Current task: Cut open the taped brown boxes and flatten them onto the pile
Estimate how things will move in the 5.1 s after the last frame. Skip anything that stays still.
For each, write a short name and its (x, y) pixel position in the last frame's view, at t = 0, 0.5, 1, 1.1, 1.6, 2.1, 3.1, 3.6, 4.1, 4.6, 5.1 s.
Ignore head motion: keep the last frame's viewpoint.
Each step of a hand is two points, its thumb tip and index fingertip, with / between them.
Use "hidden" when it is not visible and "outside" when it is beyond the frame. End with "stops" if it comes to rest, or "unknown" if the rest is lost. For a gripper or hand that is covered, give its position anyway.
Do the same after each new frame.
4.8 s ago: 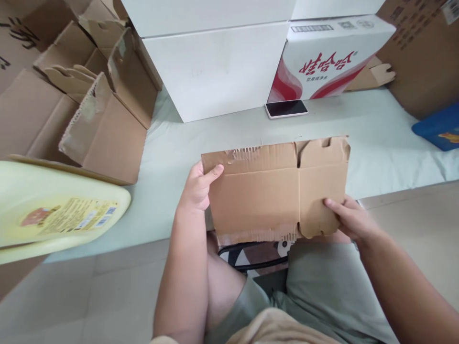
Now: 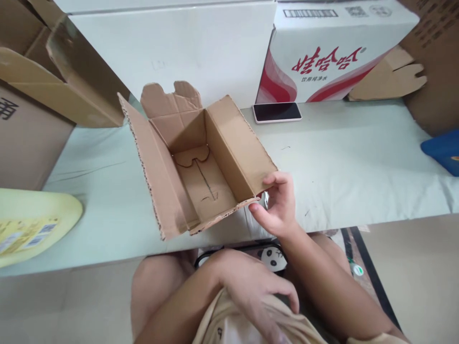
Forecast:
taped brown cardboard box: (201, 162) (198, 162) (196, 168) (196, 168) (205, 166) (216, 180) (197, 172) (221, 181) (221, 190) (219, 204) (218, 205)
white utility knife: (258, 196) (258, 196) (258, 196) (258, 196) (258, 196) (258, 196) (258, 196) (258, 196) (258, 196) (258, 196) (266, 185)
left hand: outside/(290, 318) outside/(319, 327) outside/(50, 202) (49, 202)/(84, 193) (119, 183)/(121, 165) (129, 189)/(166, 177) (118, 173)/(126, 163) (166, 183)/(192, 201) (171, 179)/(163, 162) (174, 191)/(168, 165) (172, 189)/(166, 166)
right hand: (246, 204)/(262, 186) (241, 201)/(257, 180) (238, 202)/(236, 190) (247, 196)/(244, 198) (266, 179)/(264, 194) (264, 175)/(290, 138) (262, 171)/(245, 155) (248, 179)/(274, 132) (234, 198)/(225, 179) (237, 194)/(224, 178) (265, 184)/(265, 173)

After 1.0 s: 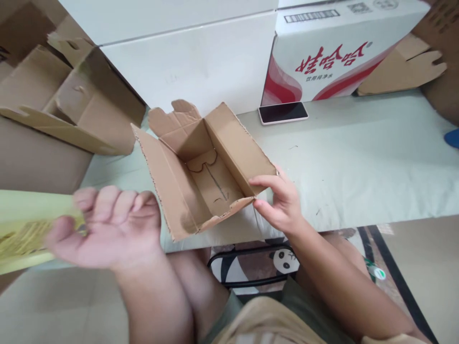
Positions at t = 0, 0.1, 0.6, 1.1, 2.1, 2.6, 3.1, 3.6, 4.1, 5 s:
taped brown cardboard box: (207, 170) (207, 170) (215, 168) (225, 181) (208, 174) (230, 182) (230, 190) (229, 204) (228, 205) (255, 213)
white utility knife: (266, 195) (266, 195) (266, 195) (266, 195) (266, 195) (266, 195) (266, 195) (266, 195) (274, 184) (271, 155)
left hand: (47, 212)/(91, 202) (90, 202)/(114, 194) (142, 185)/(142, 170) (152, 190)/(181, 179) (140, 176)/(146, 168) (181, 185)/(204, 201) (185, 181)/(177, 165) (188, 191)/(182, 168) (186, 189)/(180, 169) (209, 196)/(206, 172)
right hand: (247, 200)/(245, 189) (255, 193)/(253, 197) (272, 177)/(272, 192) (271, 173)/(295, 137) (269, 170)/(252, 155) (255, 178)/(279, 133) (243, 196)/(234, 179) (246, 193)/(233, 178) (273, 183)/(273, 173) (274, 176)/(260, 131)

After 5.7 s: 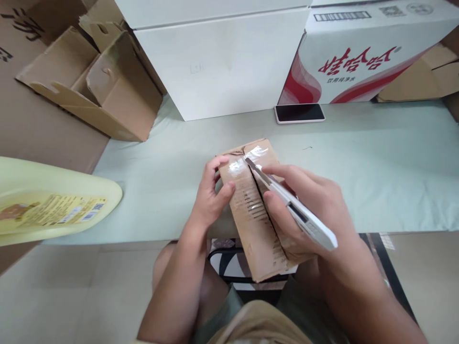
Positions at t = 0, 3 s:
taped brown cardboard box: (262, 210) (191, 194)
white utility knife: (296, 208) (293, 157)
right hand: (264, 193)/(259, 179) (266, 212)/(271, 220)

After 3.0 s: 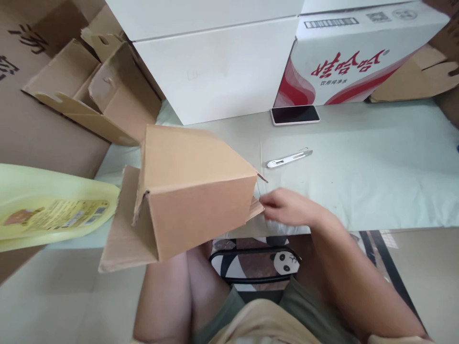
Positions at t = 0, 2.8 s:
taped brown cardboard box: (190, 196) (249, 145)
right hand: (264, 212)/(268, 220) (261, 185)/(270, 181)

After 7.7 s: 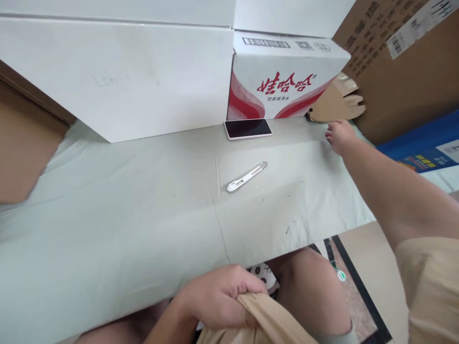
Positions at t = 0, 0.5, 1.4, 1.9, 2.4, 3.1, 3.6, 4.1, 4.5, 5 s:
taped brown cardboard box: (27, 143) (27, 143) (27, 143) (34, 122) (152, 161) (209, 156) (216, 207) (212, 184) (212, 196) (212, 196)
left hand: (281, 343)/(251, 317) (267, 308)/(251, 302) unknown
right hand: (326, 127)/(326, 125) (309, 126)/(315, 119) (138, 223)/(137, 212) outside (78, 241)/(119, 247) (304, 213)/(314, 205) (379, 244)/(341, 258) (311, 225)/(315, 182) (337, 228)/(292, 228) (301, 219)/(293, 231)

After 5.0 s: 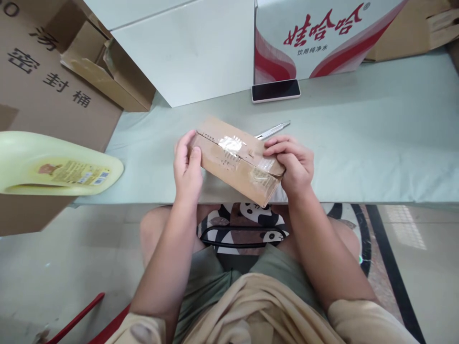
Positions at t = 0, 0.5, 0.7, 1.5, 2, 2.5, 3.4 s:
taped brown cardboard box: (239, 162) (240, 160) (241, 161) (243, 161) (237, 160) (239, 164) (223, 153)
left hand: (198, 146)/(195, 131) (203, 143)/(205, 133) (202, 143)/(206, 133) (201, 144)/(206, 134) (200, 137)/(195, 122) (208, 140)/(214, 131) (180, 145)/(188, 133)
right hand: (277, 156)/(265, 160) (277, 157)/(264, 160) (276, 157)/(264, 160) (277, 156)/(265, 160) (274, 159)/(264, 163) (273, 158)/(256, 158) (264, 144)/(261, 146)

